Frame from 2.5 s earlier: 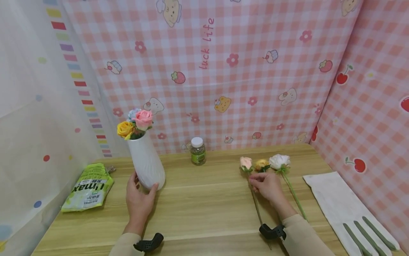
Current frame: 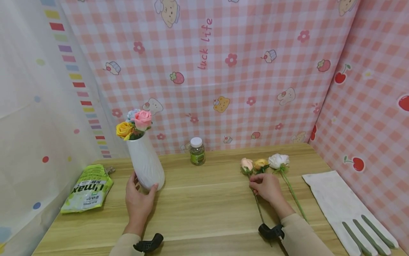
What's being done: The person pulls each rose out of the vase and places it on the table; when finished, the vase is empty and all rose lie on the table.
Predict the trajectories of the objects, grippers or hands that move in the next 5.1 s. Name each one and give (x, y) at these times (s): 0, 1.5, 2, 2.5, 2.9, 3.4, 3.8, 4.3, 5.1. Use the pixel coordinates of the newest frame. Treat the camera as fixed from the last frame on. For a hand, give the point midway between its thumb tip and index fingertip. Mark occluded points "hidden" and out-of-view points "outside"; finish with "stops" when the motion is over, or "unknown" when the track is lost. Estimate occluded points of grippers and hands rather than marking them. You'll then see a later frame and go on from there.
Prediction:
pink rose: (143, 120) (143, 120) (143, 120) (144, 118) (144, 118) (143, 118) (144, 113) (145, 105) (178, 88)
right hand: (246, 179) (180, 145) (148, 134) (142, 132) (141, 132) (142, 131) (144, 128) (144, 121) (168, 103)

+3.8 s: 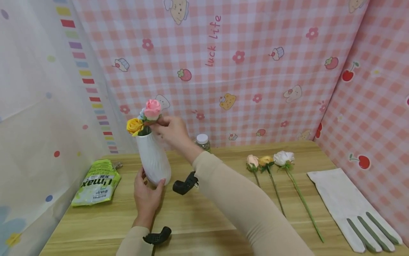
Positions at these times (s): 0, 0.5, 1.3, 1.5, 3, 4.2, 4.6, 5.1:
pink rose: (152, 110) (154, 102) (187, 85) (211, 77) (255, 136) (238, 160) (238, 164) (239, 164)
right hand: (152, 125) (153, 118) (177, 100) (196, 91) (247, 152) (236, 173) (236, 176) (237, 177)

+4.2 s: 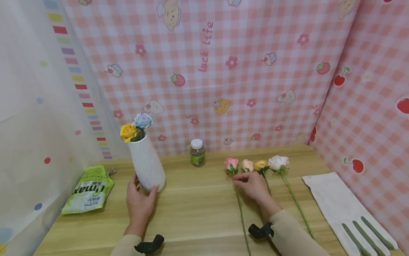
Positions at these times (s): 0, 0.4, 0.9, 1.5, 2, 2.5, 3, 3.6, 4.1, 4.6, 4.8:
right hand: (231, 178) (231, 180) (232, 181) (234, 176) (228, 166) (191, 146) (177, 144) (155, 138) (148, 134) stops

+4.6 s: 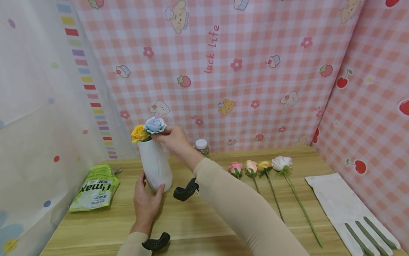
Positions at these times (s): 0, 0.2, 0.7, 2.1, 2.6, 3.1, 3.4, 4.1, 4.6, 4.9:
light blue rose: (155, 125) (155, 124) (151, 120) (204, 99) (257, 117) (253, 139) (244, 141) (231, 151) (217, 170) (218, 175)
right hand: (155, 134) (154, 133) (151, 130) (191, 109) (237, 124) (241, 149) (236, 152) (226, 166) (216, 182) (218, 186)

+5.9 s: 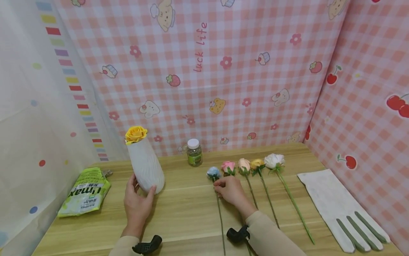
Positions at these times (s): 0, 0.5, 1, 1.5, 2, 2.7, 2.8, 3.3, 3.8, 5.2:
large yellow rose: (136, 134) (136, 134) (136, 134) (136, 134) (136, 134) (136, 134) (135, 135) (140, 119) (142, 121) (151, 117)
right hand: (213, 183) (213, 182) (212, 175) (186, 153) (147, 138) (135, 139) (134, 139) (138, 124) (139, 130) (145, 128)

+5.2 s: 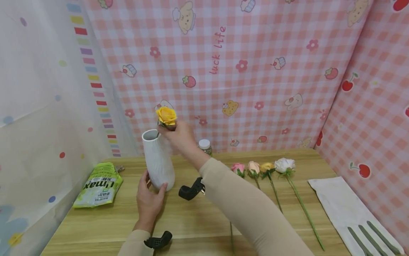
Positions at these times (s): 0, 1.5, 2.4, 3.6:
large yellow rose: (167, 117) (244, 141) (208, 165) (206, 177)
right hand: (161, 126) (231, 150) (207, 178) (205, 190)

